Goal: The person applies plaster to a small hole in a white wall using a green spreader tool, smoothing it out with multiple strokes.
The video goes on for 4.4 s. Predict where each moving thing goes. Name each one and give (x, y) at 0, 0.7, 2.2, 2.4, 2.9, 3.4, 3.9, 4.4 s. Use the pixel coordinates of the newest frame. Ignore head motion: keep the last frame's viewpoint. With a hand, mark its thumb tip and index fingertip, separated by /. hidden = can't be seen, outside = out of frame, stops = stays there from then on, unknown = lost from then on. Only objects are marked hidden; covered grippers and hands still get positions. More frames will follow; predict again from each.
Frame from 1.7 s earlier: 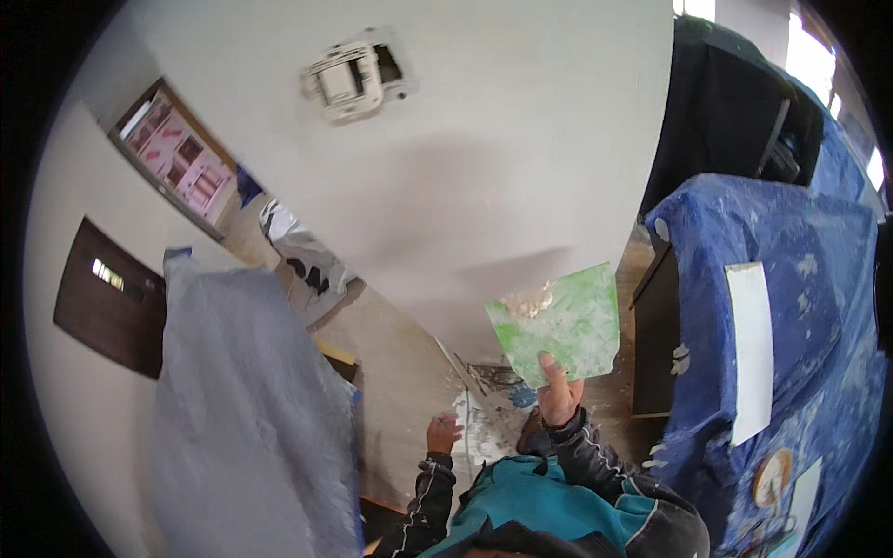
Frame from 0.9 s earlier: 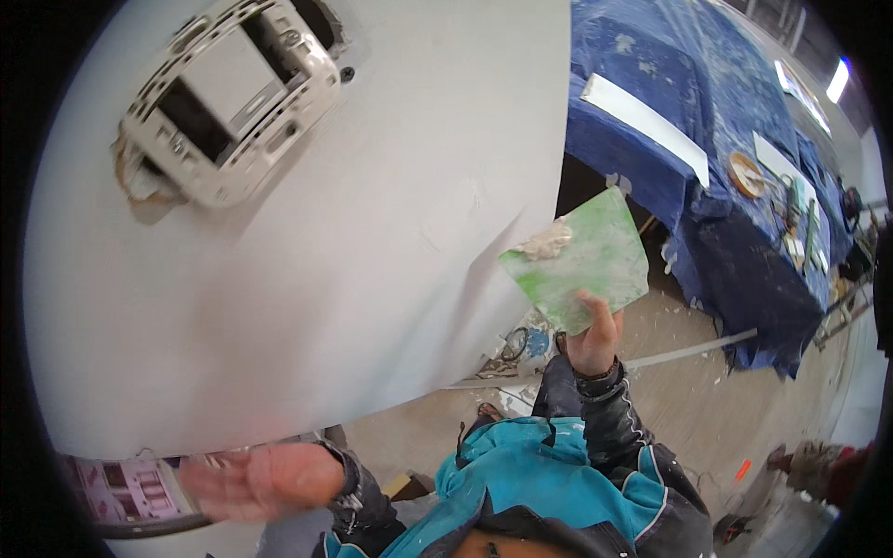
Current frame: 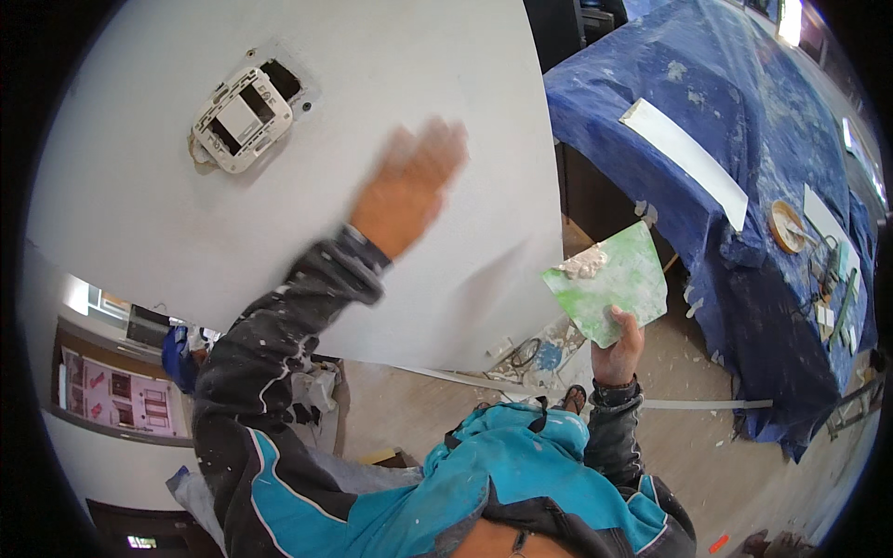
green plastic plaster spreader: (611, 285) (409, 215) (365, 264) (461, 170) (489, 212) (429, 255) (391, 284) (446, 243)
left hand: (441, 197)/(465, 146) (224, 406)/(198, 390) (232, 340)/(206, 327) (233, 330)/(204, 320) (235, 337)/(207, 328) (238, 337)/(209, 329) (234, 344)/(218, 334) (232, 341)/(209, 330)
right hand: (618, 310)/(619, 286) (440, 245)/(422, 194) (382, 313)/(379, 237) (482, 237)/(474, 166) (468, 271)/(474, 220) (445, 291)/(419, 259) (423, 313)/(385, 274) (461, 273)/(416, 262)

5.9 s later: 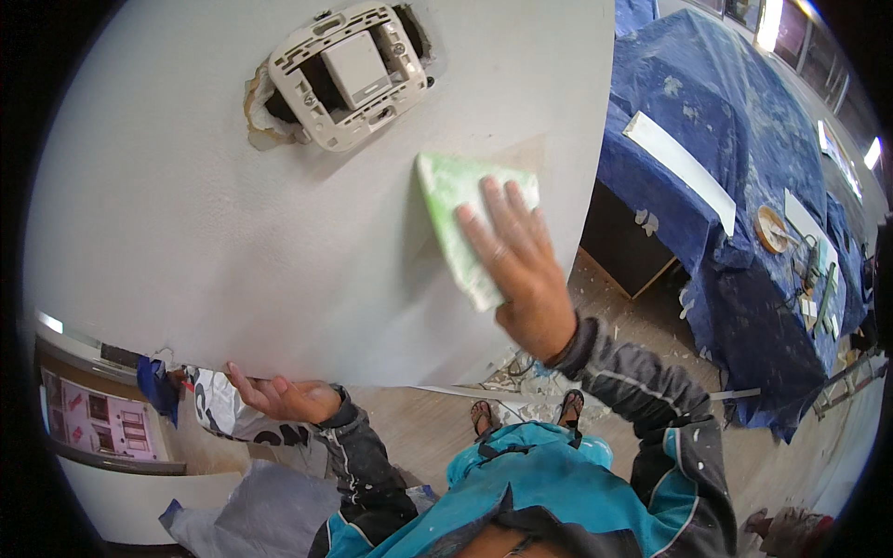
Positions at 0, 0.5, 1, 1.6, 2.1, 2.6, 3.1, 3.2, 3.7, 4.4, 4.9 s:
green plastic plaster spreader: (476, 216) (504, 249) (536, 195) (525, 280) (509, 304) (454, 299) (486, 252) (464, 284) (504, 254) (494, 205) (529, 175)
left hand: (286, 390)/(256, 370) (287, 381)/(239, 363) (288, 388)/(258, 373) (281, 376)/(256, 366) (273, 387)/(237, 363) (292, 367)/(265, 374) (283, 384)/(250, 366) (272, 386)/(236, 368) (268, 382)/(234, 367) (272, 377)/(240, 362) (281, 383)/(252, 373)
right hand: (498, 272)/(458, 215) (515, 284)/(472, 292) (559, 236)/(516, 210) (527, 316)/(495, 306) (508, 327)/(498, 291) (437, 365)/(464, 282) (477, 284)/(473, 246) (467, 315)/(447, 286) (509, 309)/(513, 239) (484, 268)/(492, 198) (544, 226)/(517, 187)

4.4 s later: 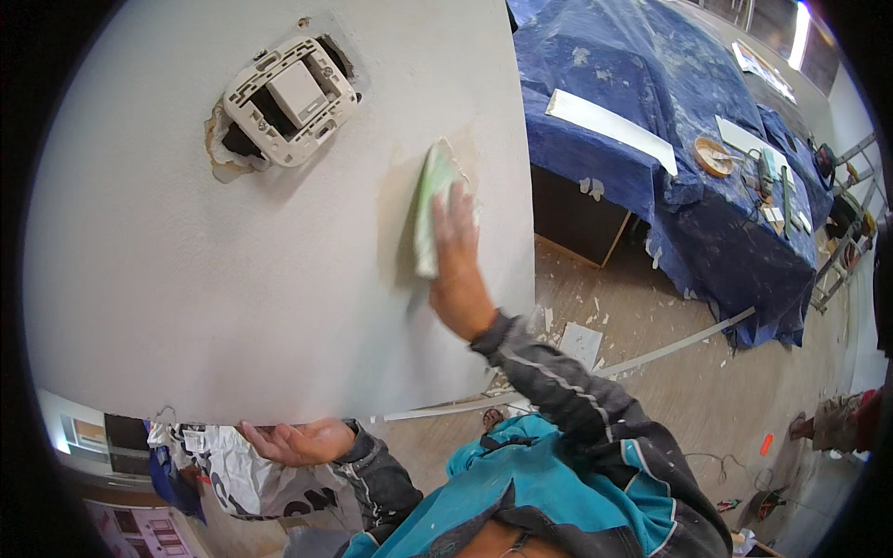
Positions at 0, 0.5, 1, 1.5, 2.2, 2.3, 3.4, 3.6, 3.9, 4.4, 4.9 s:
green plastic plaster spreader: (437, 206) (459, 167) (465, 227) (432, 263) (442, 209) (436, 207) (406, 253) (421, 283) (469, 255) (473, 195) (480, 192)
left hand: (278, 429)/(244, 422) (287, 430)/(256, 426) (271, 436)/(238, 426) (291, 431)/(267, 426) (282, 430)/(244, 423) (283, 428)/(245, 424) (286, 424)/(268, 423) (288, 423)/(263, 427) (277, 441)/(237, 429) (281, 435)/(250, 424) (284, 436)/(240, 427)
right hand: (445, 269)/(433, 199) (488, 210)/(450, 178) (481, 267)/(458, 225) (425, 304)/(436, 218) (455, 245)/(439, 203) (452, 244)/(429, 211) (449, 302)/(395, 250) (451, 318)/(406, 306) (499, 282)/(463, 290) (506, 229)/(467, 240) (504, 227)/(467, 232)

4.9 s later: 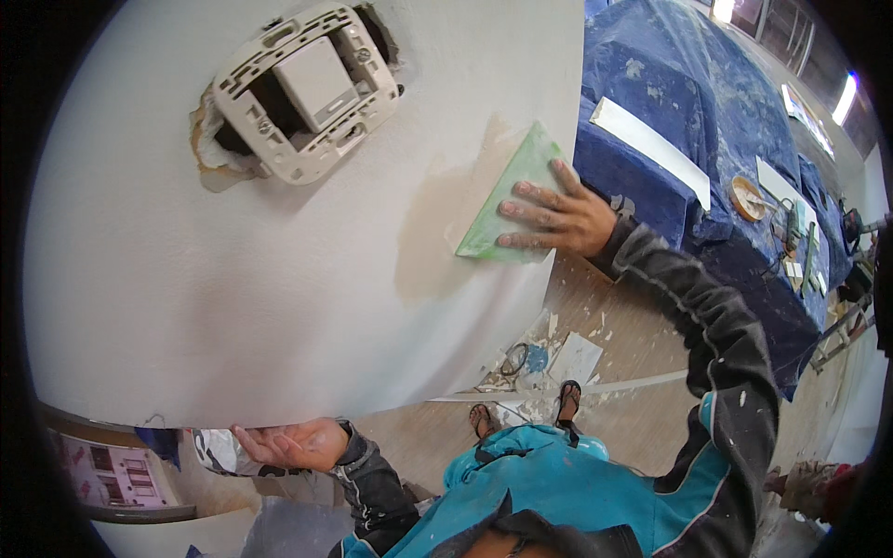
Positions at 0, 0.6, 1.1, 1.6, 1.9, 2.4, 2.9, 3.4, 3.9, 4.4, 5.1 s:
green plastic plaster spreader: (519, 202) (480, 294) (558, 155) (424, 296) (480, 286) (502, 213) (471, 288) (554, 268) (505, 282) (496, 247) (455, 274)
left hand: (275, 434)/(230, 416) (279, 442)/(232, 423) (287, 428)/(258, 437) (282, 420)/(241, 427) (269, 440)/(229, 419) (267, 439)/(227, 420) (272, 444)/(230, 420) (273, 449)/(234, 422) (271, 440)/(227, 421) (269, 438)/(231, 420) (279, 444)/(234, 419)
right hand: (536, 244)/(498, 245) (473, 351)/(480, 282) (561, 225)/(559, 150) (456, 334)/(412, 301) (507, 327)/(469, 320) (529, 262)/(482, 259) (475, 334)/(468, 280) (520, 330)/(537, 283) (501, 324)/(487, 292) (508, 289)/(477, 265) (480, 260)/(454, 225)

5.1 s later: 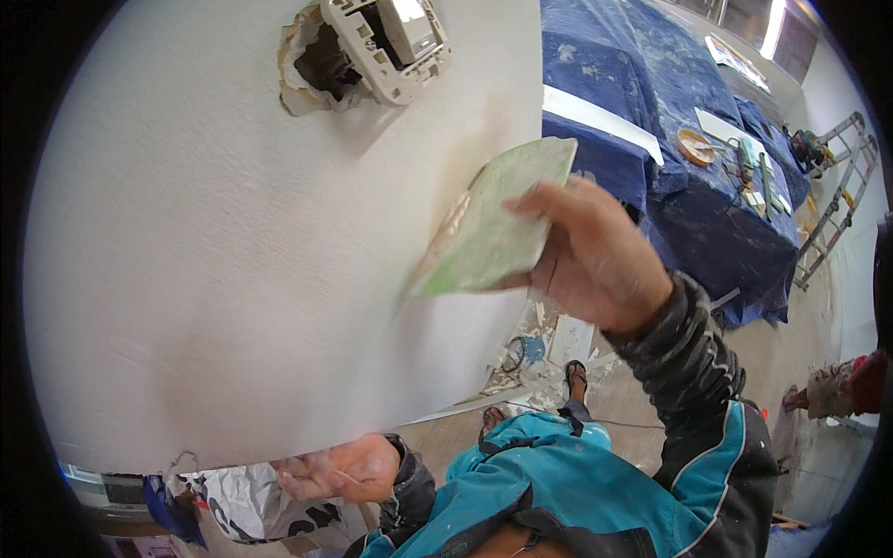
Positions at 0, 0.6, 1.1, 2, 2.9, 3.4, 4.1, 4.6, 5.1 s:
green plastic plaster spreader: (495, 223) (548, 224) (500, 228) (481, 260) (530, 225) (511, 229) (479, 286) (552, 214) (500, 255)
left hand: (324, 475)/(265, 461) (314, 467)/(259, 459) (320, 461)/(264, 463) (322, 461)/(267, 457) (319, 464)/(265, 463) (313, 465)/(260, 461) (315, 469)/(262, 458) (312, 462)/(261, 452) (302, 462)/(277, 453)
right hand: (524, 197)/(480, 183) (532, 255)/(545, 201) (520, 267)/(491, 260) (480, 324)/(483, 244) (538, 256)/(545, 212) (522, 264)/(499, 255) (500, 326)/(484, 275) (548, 260)/(546, 213) (501, 298)/(494, 256)

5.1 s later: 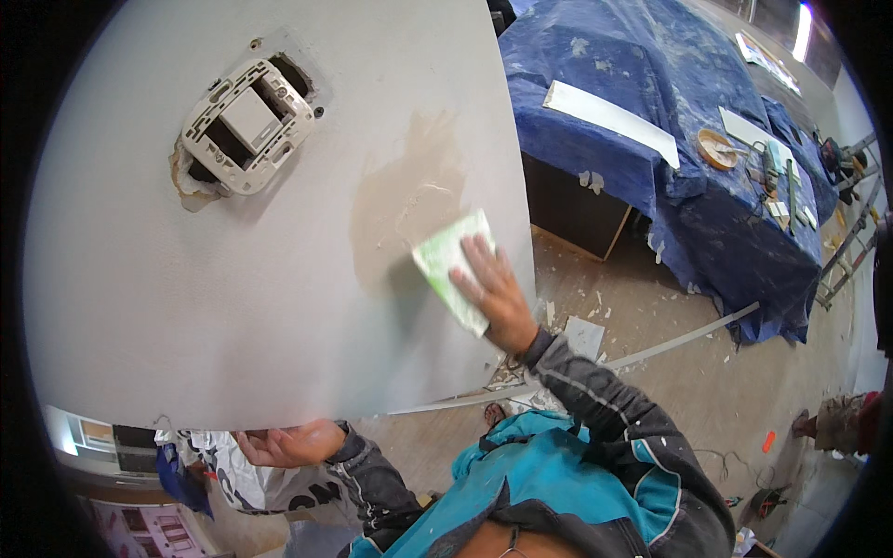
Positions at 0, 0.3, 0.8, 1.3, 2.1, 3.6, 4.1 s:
green plastic plaster spreader: (456, 266) (445, 193) (448, 264) (475, 236) (450, 231) (408, 290) (422, 299)
right hand: (460, 306)/(445, 269) (471, 228)/(433, 201) (466, 299)/(436, 271) (484, 297)/(474, 232) (477, 279)/(449, 224) (427, 336)/(392, 296) (440, 329)/(404, 322)

